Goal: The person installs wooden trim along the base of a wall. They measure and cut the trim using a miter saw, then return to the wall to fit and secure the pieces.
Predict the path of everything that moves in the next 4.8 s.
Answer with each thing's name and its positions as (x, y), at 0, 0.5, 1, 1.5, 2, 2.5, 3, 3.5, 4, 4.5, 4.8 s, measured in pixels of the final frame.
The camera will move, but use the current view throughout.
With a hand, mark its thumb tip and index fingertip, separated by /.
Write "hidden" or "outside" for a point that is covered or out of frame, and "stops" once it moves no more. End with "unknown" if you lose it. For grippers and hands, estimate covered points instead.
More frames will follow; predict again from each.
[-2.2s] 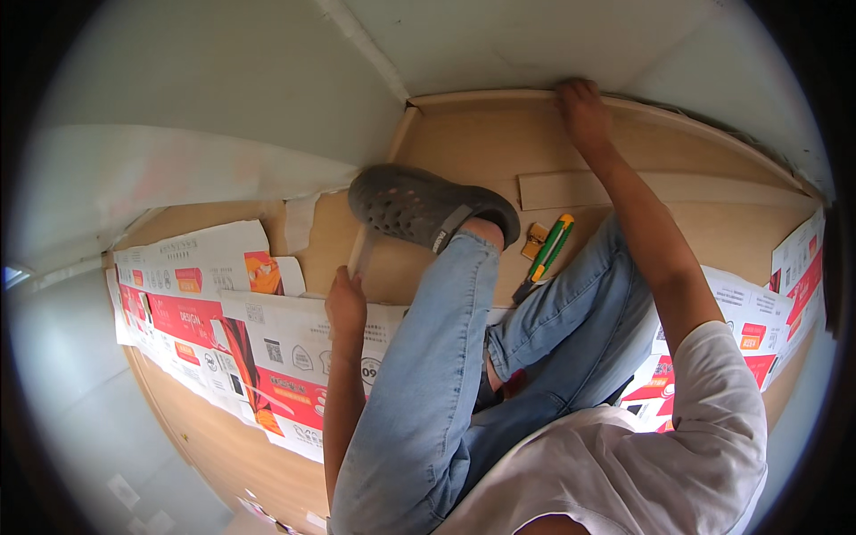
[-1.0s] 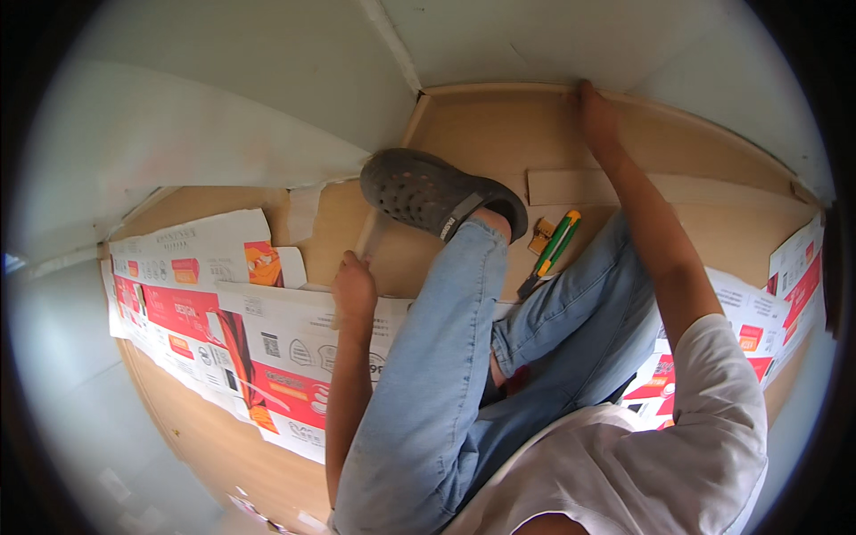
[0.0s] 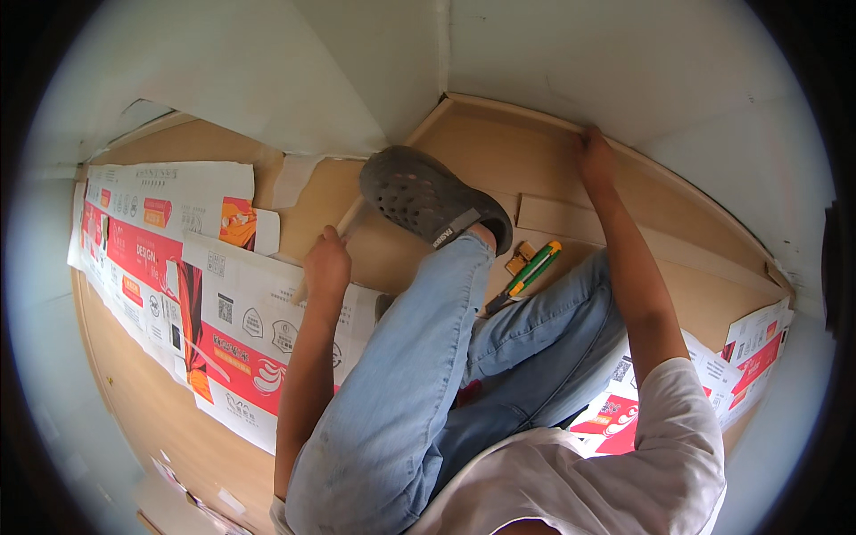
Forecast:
short wooden trim piece: (358, 203) (361, 204) (357, 207) (359, 207) (366, 202) (367, 203) (377, 196) (375, 200) (363, 202) (365, 193) (322, 221)
long wooden trim piece: (631, 155) (636, 158) (639, 159) (635, 155) (625, 151) (629, 152) (640, 152) (652, 165) (652, 165) (652, 165) (681, 189)
left hand: (346, 237)/(334, 239) (346, 237)/(333, 238) (344, 240)/(330, 241) (346, 239)/(333, 240) (352, 235)/(339, 235) (350, 231)/(348, 230) (359, 225)/(358, 223) (364, 225)/(356, 226) (350, 234)/(337, 235) (363, 215)/(349, 213) (313, 247)/(303, 244)
right hand: (577, 135)/(586, 138) (579, 138)/(587, 141) (577, 138)/(585, 140) (577, 135)/(585, 136) (582, 133)/(590, 133) (583, 136)/(589, 132) (591, 154)/(595, 154) (584, 163)/(589, 160) (566, 166)/(567, 162) (580, 166)/(582, 162) (663, 190)/(664, 186)

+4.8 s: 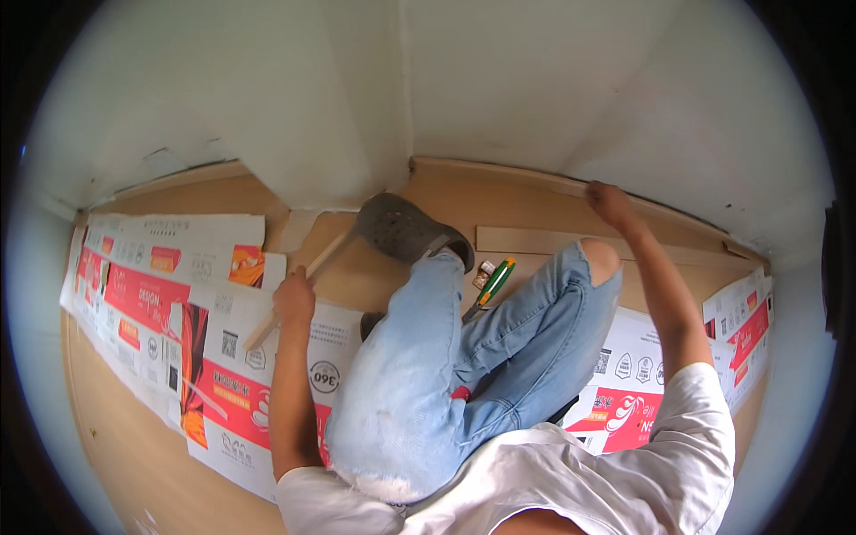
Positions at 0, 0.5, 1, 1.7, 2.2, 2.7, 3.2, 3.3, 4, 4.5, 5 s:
short wooden trim piece: (318, 262) (295, 433) (307, 389) (336, 413) (344, 465) (377, 467) outside outside hidden hidden hidden
long wooden trim piece: (609, 197) (595, 196) (548, 166) (579, 191) (594, 223) (626, 176) (231, 168) (136, 225) (107, 440) outside hidden
left hand: (311, 284)/(302, 281) (309, 464)/(301, 457) (315, 458)/(303, 454) (326, 459)/(311, 459) (351, 480)/(331, 480) (391, 489)/(392, 492) outside outside unknown
right hand: (588, 196)/(589, 195) (612, 183)/(616, 183) (507, 164)/(511, 158) (553, 202)/(554, 192) (546, 223)/(553, 211) (571, 171)/(569, 151) (72, 216)/(136, 149) (39, 277)/(68, 218) (87, 471)/(91, 447) unknown

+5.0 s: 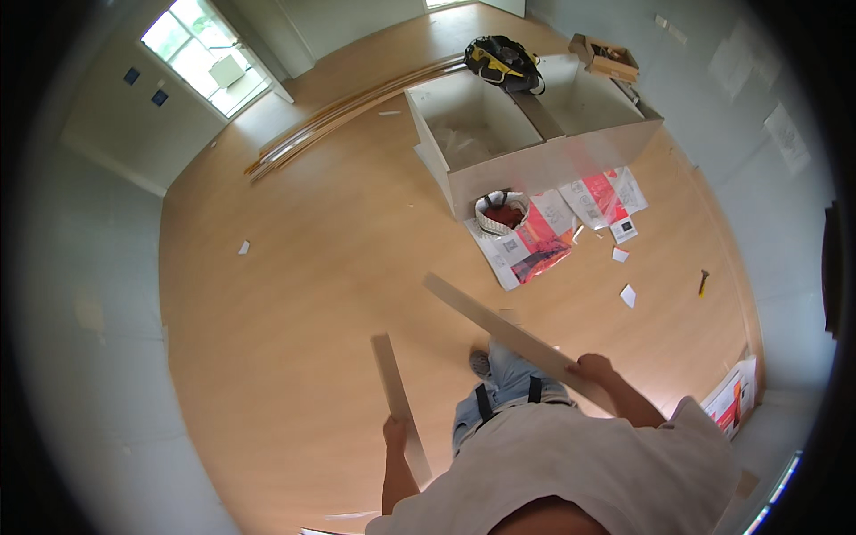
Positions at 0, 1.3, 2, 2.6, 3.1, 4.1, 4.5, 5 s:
short wooden trim piece: (400, 408) (295, 133) (350, 55) outside outside outside outside outside
long wooden trim piece: (562, 366) (408, 112) (439, 28) (458, 13) outside outside outside outside
left hand: (408, 419)/(403, 417) (297, 137)/(294, 141) (348, 57)/(343, 62) outside/(394, 2) outside outside outside outside
right hand: (566, 368)/(580, 369) (411, 119)/(428, 132) (431, 31)/(442, 39) (448, 12)/(456, 17) outside outside outside outside

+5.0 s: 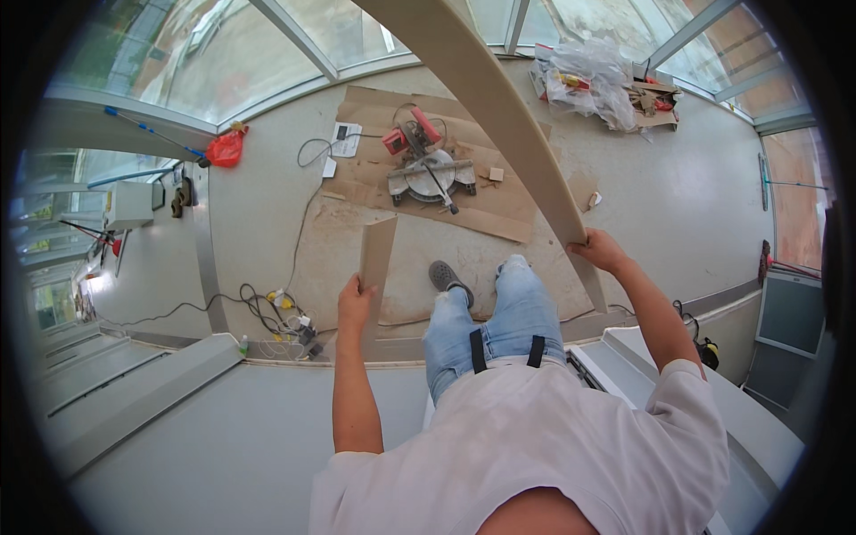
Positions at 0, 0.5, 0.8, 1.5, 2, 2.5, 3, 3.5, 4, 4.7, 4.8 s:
short wooden trim piece: (373, 278) (396, 269) (408, 255) (409, 247) stops
long wooden trim piece: (535, 160) (510, 209) (532, 200) (516, 169) (489, 164) (485, 165) (484, 162) (481, 160) (474, 159) (482, 160) (481, 160)
left hand: (373, 290)/(367, 280) (399, 269)/(394, 263) (415, 253)/(413, 250) (427, 235)/(421, 232) (460, 205)/(450, 208) (456, 210)/(447, 210) stops
right hand: (571, 248)/(573, 243) (538, 222)/(546, 217) (548, 204)/(555, 200) (527, 175)/(530, 170) (478, 171)/(478, 160) (478, 171)/(477, 160) (479, 169)/(477, 161) (472, 167)/(473, 159) (466, 166)/(468, 160) stops

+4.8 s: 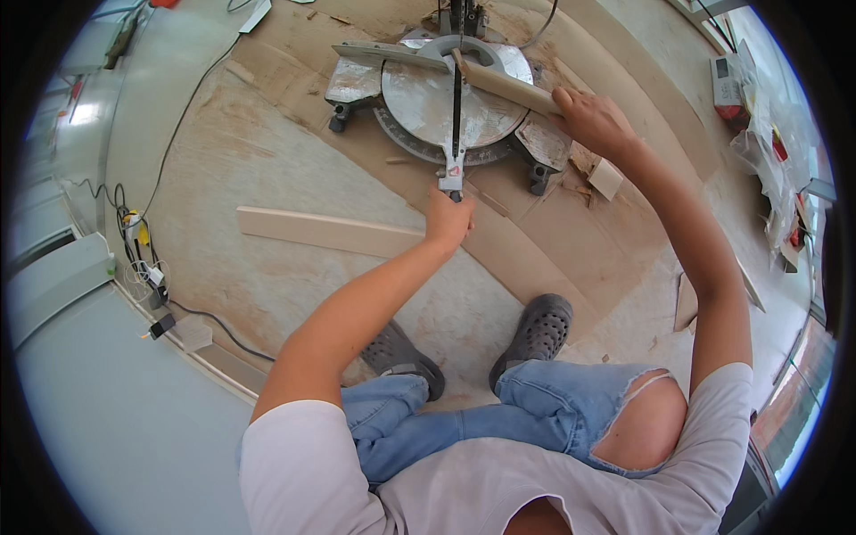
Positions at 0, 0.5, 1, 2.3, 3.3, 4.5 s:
long wooden trim piece: (605, 128) (603, 126) (615, 130) (632, 141) (632, 141) (637, 154)
red and silver miter saw: (455, 78) (452, 77) (451, 74) (453, 68) (465, 69) (483, 76)

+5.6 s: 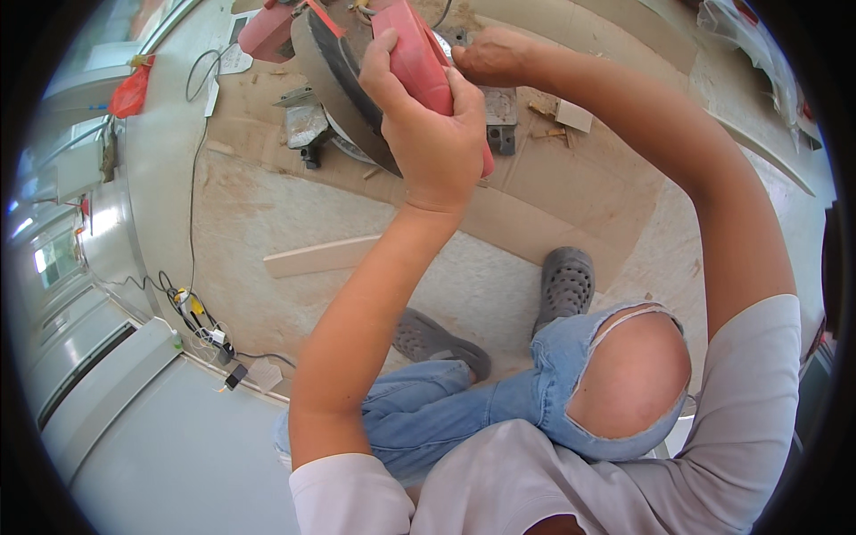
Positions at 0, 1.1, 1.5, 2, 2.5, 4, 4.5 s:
short wooden trim piece: (341, 253) (341, 253) (349, 251) (336, 248) (312, 163) (298, 119) (294, 127)
long wooden trim piece: (588, 74) (626, 87) (664, 193) (671, 199) stops
red and silver miter saw: (381, 91) (387, 84) (387, 84) (389, 77) (400, 52) (411, 56) (399, 61)
left hand: (452, 79)/(390, 39) (210, 118)/(204, 107) (368, 256)/(367, 230) (344, 251)/(338, 241) (330, 158)/(323, 134) (337, 104)/(329, 97) (339, 98)/(332, 91)
right hand: (468, 65)/(472, 58) (511, 82)/(521, 55) (594, 194)/(606, 175) (439, 184)/(441, 188) (509, 132)/(505, 142) (396, 152)/(401, 168) (415, 161)/(425, 173)

